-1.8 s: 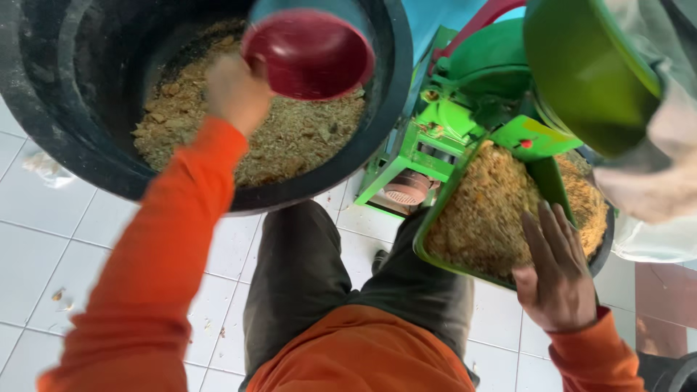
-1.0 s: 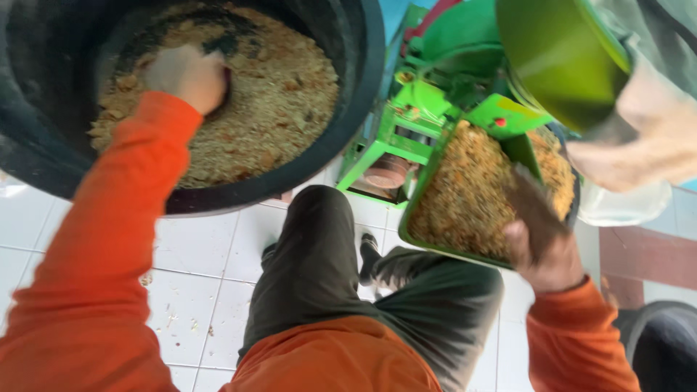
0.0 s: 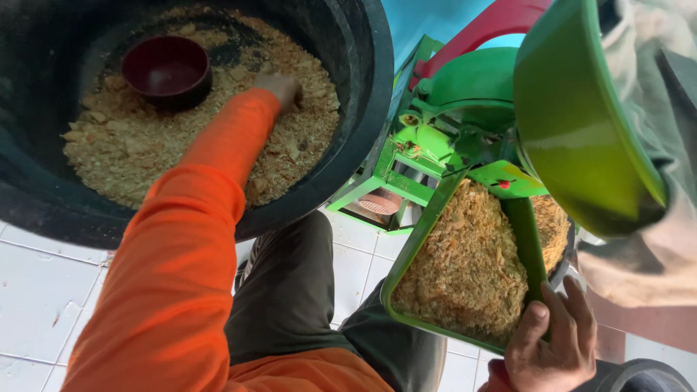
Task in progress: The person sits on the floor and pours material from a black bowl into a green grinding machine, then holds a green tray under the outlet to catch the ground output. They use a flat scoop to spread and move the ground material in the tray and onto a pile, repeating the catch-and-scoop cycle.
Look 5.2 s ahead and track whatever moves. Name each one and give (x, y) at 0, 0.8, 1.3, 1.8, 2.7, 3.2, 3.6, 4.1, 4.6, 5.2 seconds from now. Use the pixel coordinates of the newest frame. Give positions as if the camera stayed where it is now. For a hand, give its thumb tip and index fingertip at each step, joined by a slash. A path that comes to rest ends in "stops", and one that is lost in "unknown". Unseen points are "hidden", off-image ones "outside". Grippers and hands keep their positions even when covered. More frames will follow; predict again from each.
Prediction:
long flat wooden spatula: (682, 103) (682, 103) (684, 206) (615, 236) (517, 278) (531, 259) (497, 271) (523, 254) (515, 264) (499, 262)
left hand: (294, 104)/(301, 103) (227, 83)/(241, 74) (123, 194)/(122, 178) (213, 235)/(216, 225) (438, 173)/(431, 176) (438, 164)/(440, 165) (458, 167)/(463, 171) (462, 173)/(470, 166) (462, 178)/(479, 169) (474, 192)/(484, 179)
right hand: (542, 305)/(549, 290) (517, 300)/(523, 292) outside outside (590, 349)/(625, 370) (628, 354)/(680, 376) (570, 352)/(607, 370) (633, 344)/(668, 372) (637, 356)/(678, 377) (582, 348)/(627, 370)

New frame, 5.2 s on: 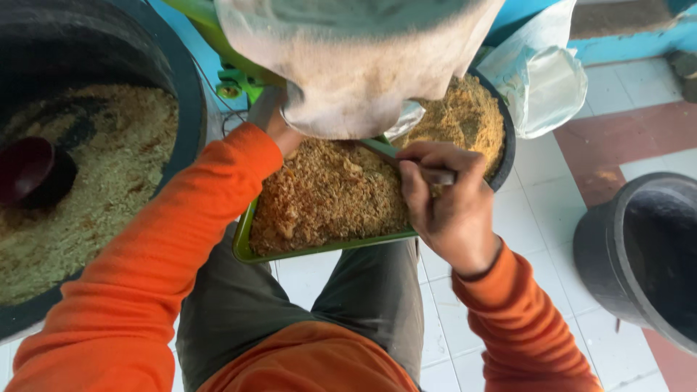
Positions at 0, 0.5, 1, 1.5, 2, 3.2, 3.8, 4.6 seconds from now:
long flat wooden spatula: (390, 154) (385, 158) (396, 168) (400, 170) (394, 164) (394, 157) (395, 160) (371, 155)
left hand: (320, 106)/(326, 90) (318, 104)/(323, 89) (326, 105)/(332, 95) (353, 88)/(361, 74) (347, 87)/(347, 80) (310, 107)/(312, 106) (308, 111)/(316, 108) (286, 146)/(282, 147)
right hand: (405, 166)/(437, 160) (398, 187)/(427, 176) (424, 193)/(452, 184) (437, 193)/(465, 191) (420, 176)/(445, 170) (420, 165)/(444, 163) (430, 174)/(456, 170) (416, 178)/(439, 173)

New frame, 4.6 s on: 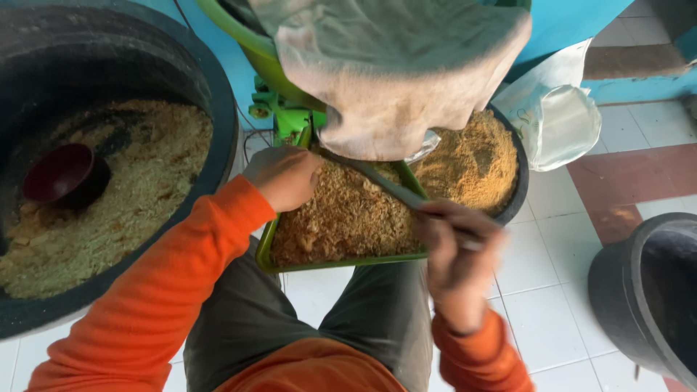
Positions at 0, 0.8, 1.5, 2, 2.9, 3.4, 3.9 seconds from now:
long flat wooden spatula: (397, 192) (409, 189) (410, 192) (393, 189) (420, 175) (397, 187) (377, 186)
left hand: (311, 174)/(307, 175) (308, 182)/(322, 167) (300, 189)/(320, 182) (294, 195)/(313, 176) (303, 214)/(314, 200) (314, 215)/(315, 202) (316, 216)/(318, 199)
right hand: (439, 217)/(461, 213) (443, 229)/(467, 230) (447, 219)/(475, 216) (424, 213)/(445, 210) (461, 197)/(488, 188) (441, 223)/(464, 222) (417, 219)/(434, 214)

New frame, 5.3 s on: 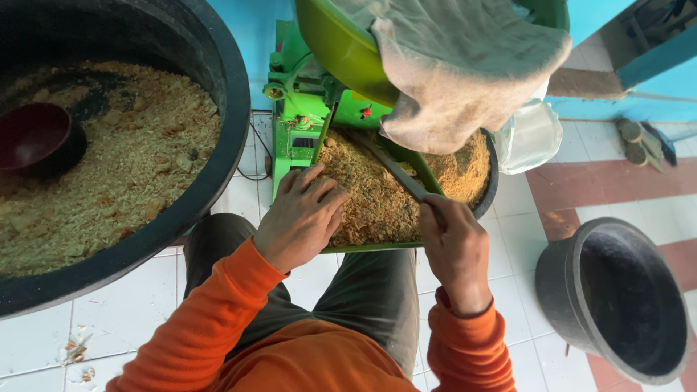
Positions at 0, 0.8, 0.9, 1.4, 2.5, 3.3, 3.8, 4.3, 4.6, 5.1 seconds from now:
long flat wooden spatula: (401, 177) (412, 183) (432, 188) (418, 177) (429, 182) (421, 182) (473, 194) (434, 187) (402, 179) (422, 184)
right hand: (423, 209)/(430, 199) (458, 229)/(455, 212) (473, 232)/(472, 213) (450, 215)/(448, 199) (453, 212)/(453, 203) (442, 211)/(442, 199) (526, 226)/(523, 208) (459, 216)/(458, 208) (410, 198)/(412, 188) (447, 213)/(443, 201)

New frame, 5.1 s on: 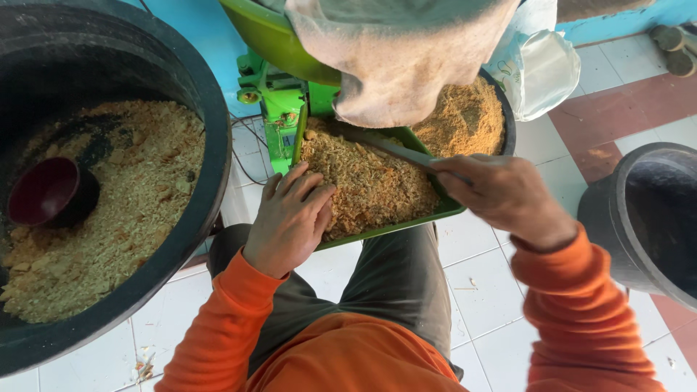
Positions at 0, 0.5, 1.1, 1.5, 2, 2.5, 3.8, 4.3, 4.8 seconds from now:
long flat wooden spatula: (412, 156) (454, 158) (516, 207) (513, 208) (510, 210) (528, 209) (410, 157) (390, 149) (455, 155)
left hand: (326, 209)/(328, 190) (330, 183)/(336, 170) (383, 154)/(381, 138) (365, 121)/(364, 103) (364, 95)/(365, 73) (350, 101)/(354, 89) (351, 197)/(349, 177) (355, 198)/(349, 176) (358, 200)/(351, 177)
right hand: (443, 182)/(438, 169) (516, 185)/(506, 171) (598, 244)/(588, 228) (602, 249)/(583, 222) (598, 259)/(582, 232) (647, 310)/(627, 252) (435, 183)/(435, 168) (411, 178)/(414, 164) (521, 175)/(515, 163)

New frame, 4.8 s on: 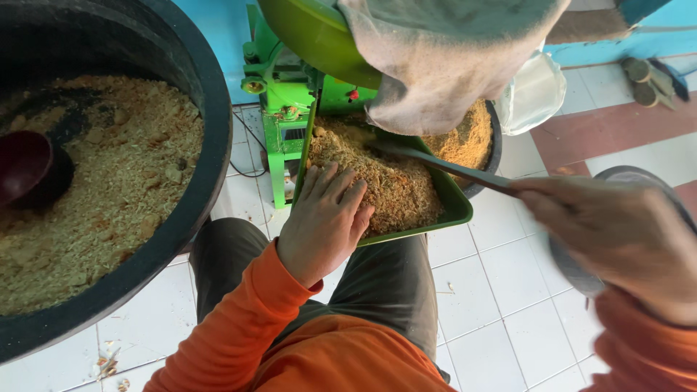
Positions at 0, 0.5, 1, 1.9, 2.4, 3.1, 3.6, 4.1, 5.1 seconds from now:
long flat wooden spatula: (468, 173) (442, 178) (405, 155) (484, 170) (484, 181) (463, 186) (422, 166) (405, 166) (405, 158)
right hand: (532, 199)/(525, 186) (489, 217)/(485, 197) (417, 182)/(419, 164) (569, 199)/(551, 189) (526, 206)/(524, 190) (478, 199)/(475, 184) (435, 185)/(439, 174) (422, 195)/(423, 184) (414, 185)/(418, 170)

